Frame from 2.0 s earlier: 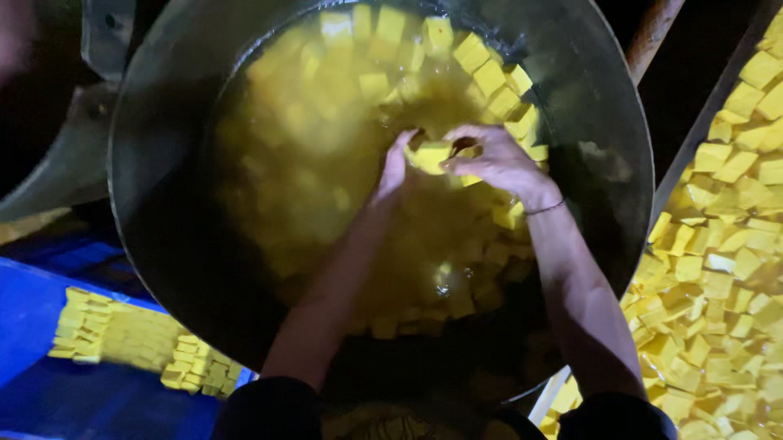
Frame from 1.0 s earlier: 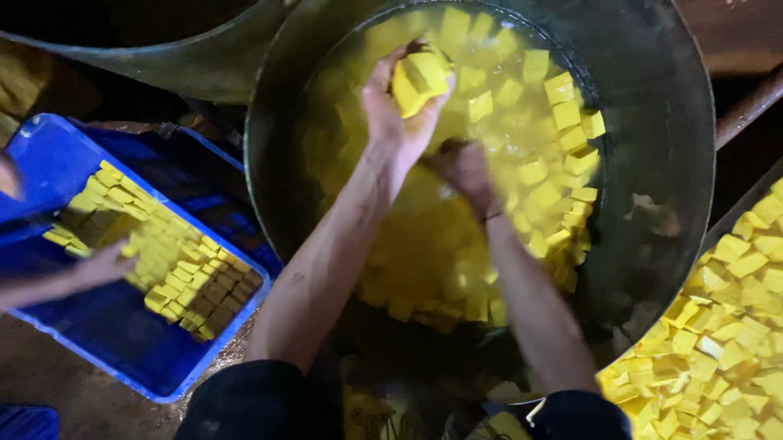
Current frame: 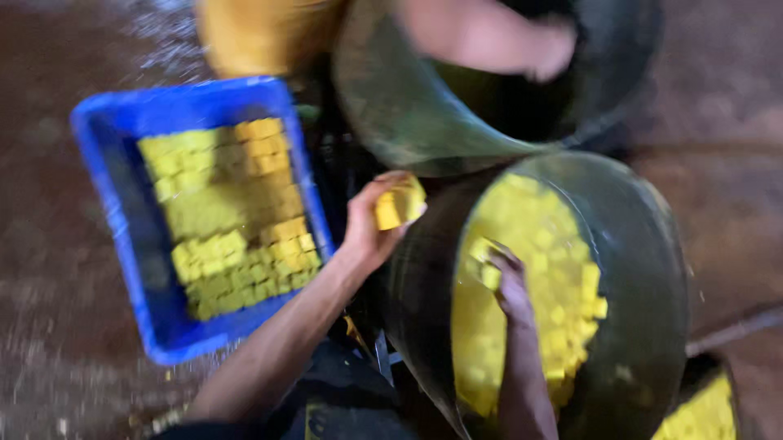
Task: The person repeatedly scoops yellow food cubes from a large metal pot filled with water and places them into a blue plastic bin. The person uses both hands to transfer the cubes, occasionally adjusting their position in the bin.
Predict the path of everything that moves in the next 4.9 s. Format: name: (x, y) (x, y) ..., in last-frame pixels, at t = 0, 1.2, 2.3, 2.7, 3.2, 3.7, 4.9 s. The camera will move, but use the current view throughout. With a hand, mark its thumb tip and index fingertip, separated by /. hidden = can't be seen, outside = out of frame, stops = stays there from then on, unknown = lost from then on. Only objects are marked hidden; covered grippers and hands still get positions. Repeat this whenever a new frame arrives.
handful of yellow food cubes: (399, 203) (250, 198) hidden hidden hidden hidden hidden
handful of yellow food cubes: hidden hidden hidden hidden hidden (523, 316) (553, 247)
left hand: (387, 183)/(403, 174) (258, 207)/(259, 212) (453, 350)/(476, 342) (472, 334)/(484, 325) (475, 348)/(481, 339) (538, 290)/(538, 278) (550, 229)/(571, 222)
right hand: (491, 251)/(490, 235) (222, 193)/(253, 194) (477, 382)/(477, 365) (511, 335)/(509, 326) (499, 285)/(503, 280) (523, 323)/(528, 315) (472, 322)/(478, 317)

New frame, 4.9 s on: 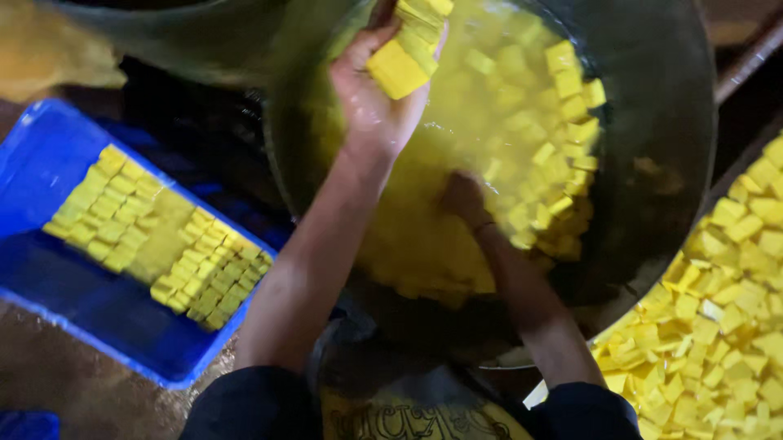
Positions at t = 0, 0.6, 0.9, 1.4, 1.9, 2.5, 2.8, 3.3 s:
handful of yellow food cubes: (406, 51) (235, 160) (225, 221) (139, 255) hidden hidden hidden hidden
left hand: (382, 29)/outside (207, 156)/(214, 119) (212, 200)/(228, 166) (139, 234)/(170, 229) (191, 268)/(163, 261) (362, 204)/(364, 175) (448, 239)/(459, 226) (496, 181)/(493, 183)
right hand: (439, 180)/(445, 170) (321, 214)/(319, 187) (189, 253)/(191, 214) (64, 285)/(74, 281) (73, 284)/(118, 269) (411, 260)/(416, 228) (477, 251)/(478, 245) (510, 165)/(513, 166)

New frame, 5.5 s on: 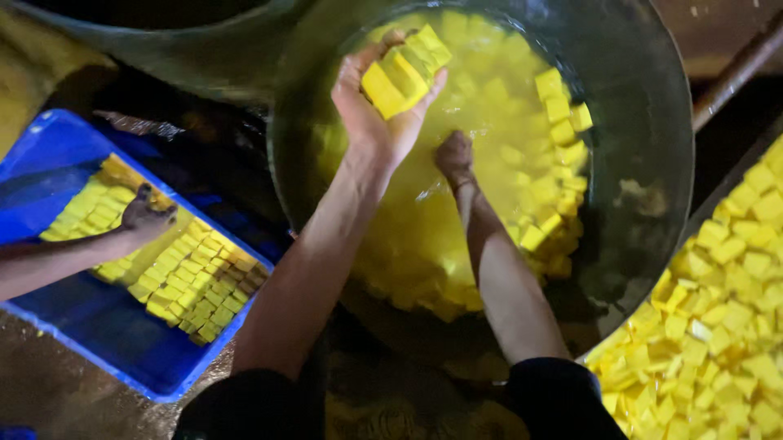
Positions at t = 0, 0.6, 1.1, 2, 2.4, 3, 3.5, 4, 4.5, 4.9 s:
handful of yellow food cubes: (405, 72) (236, 167) (217, 234) hidden hidden hidden hidden hidden hidden hidden
left hand: (367, 52)/(389, 34) (214, 165)/(219, 137) (203, 211)/(226, 194) (158, 272)/(133, 269) (171, 268)/(170, 279) (422, 246)/(435, 224) (387, 257)/(386, 250) (423, 169)/(418, 163) (449, 120)/(463, 124) (468, 128)/(488, 121)
right hand: (445, 132)/(444, 138) (299, 216)/(289, 183) (185, 264)/(163, 218) (90, 282)/(111, 259) (147, 261)/(151, 240) (459, 250)/(469, 231) (453, 220)/(453, 211) (448, 78)/(470, 56) (496, 151)/(498, 129) (478, 150)/(494, 136)

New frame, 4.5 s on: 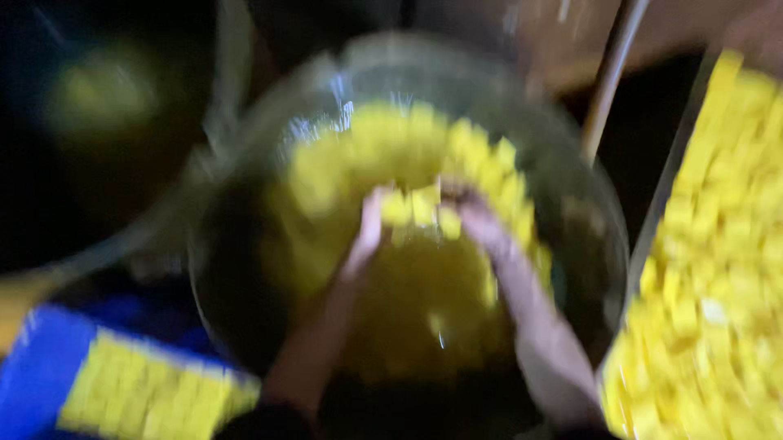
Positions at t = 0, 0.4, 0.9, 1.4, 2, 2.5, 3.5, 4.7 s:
handful of yellow food cubes: (416, 208) (425, 210) (391, 213) (361, 188) (285, 144) (139, 312) (206, 408) hidden
left hand: (385, 184)/(401, 182) (405, 186)/(421, 173) (368, 186)/(382, 174) (335, 180)/(349, 163) (248, 147)/(260, 121) (106, 335)/(108, 310) (180, 405)/(204, 371) (414, 301)/(417, 278)
right hand: (437, 200)/(435, 176) (421, 203)/(432, 184) (389, 222)/(396, 199) (414, 153)/(411, 128) (390, 157)/(384, 136) (293, 299)/(285, 271) outside/(181, 433) (441, 259)/(447, 235)

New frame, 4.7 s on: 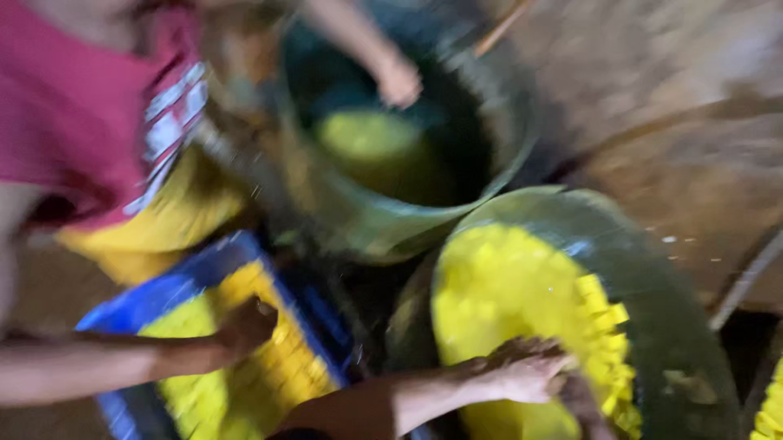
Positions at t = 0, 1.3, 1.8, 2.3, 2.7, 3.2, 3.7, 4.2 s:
handful of yellow food cubes: hidden hidden (496, 261) (519, 292) (499, 263) (484, 247) (468, 233) (446, 236)
left hand: (541, 381)/(553, 362) (473, 287)/(472, 275) (516, 258)/(510, 248) (515, 263)/(532, 268) (481, 244)/(499, 243) (462, 236)/(476, 226) (452, 226)/(464, 209) (420, 227)/(441, 206)
right hand: (542, 373)/(549, 357) (508, 276)/(515, 270) (510, 278)/(503, 275) (522, 292)/(522, 280) (510, 309)/(512, 300) (528, 308)/(510, 306) (502, 287)/(493, 283) (499, 292)/(491, 280)

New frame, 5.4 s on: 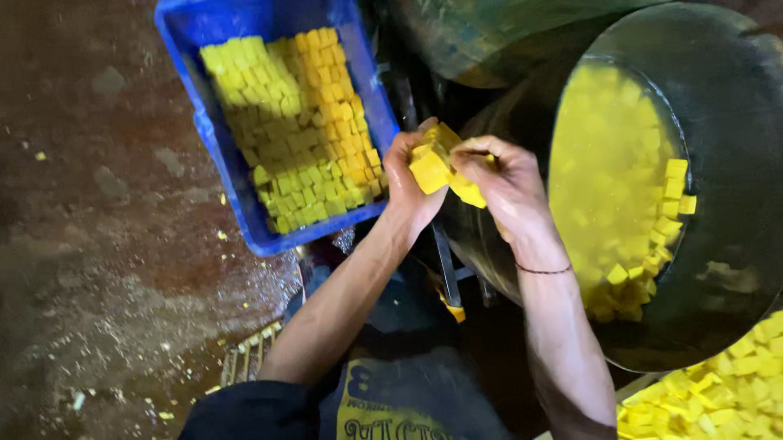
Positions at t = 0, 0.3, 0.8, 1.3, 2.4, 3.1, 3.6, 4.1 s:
handful of yellow food cubes: (440, 161) (424, 155) (362, 182) hidden hidden hidden hidden hidden
handful of yellow food cubes: hidden hidden hidden hidden hidden (588, 194) (607, 201) (611, 104)
left hand: (418, 138)/(438, 125) (402, 132)/(421, 118) (326, 161)/(375, 157) (292, 187)/(288, 184) (521, 232)/(540, 222) (599, 202)/(605, 190) (607, 173)/(626, 182) (606, 76)/(625, 79)
right hand: (450, 163)/(448, 151) (436, 152)/(438, 138) (331, 179)/(321, 167) (272, 210)/(284, 187) (543, 246)/(542, 237) (614, 210)/(623, 201) (605, 192)/(624, 185) (628, 150)/(627, 137)

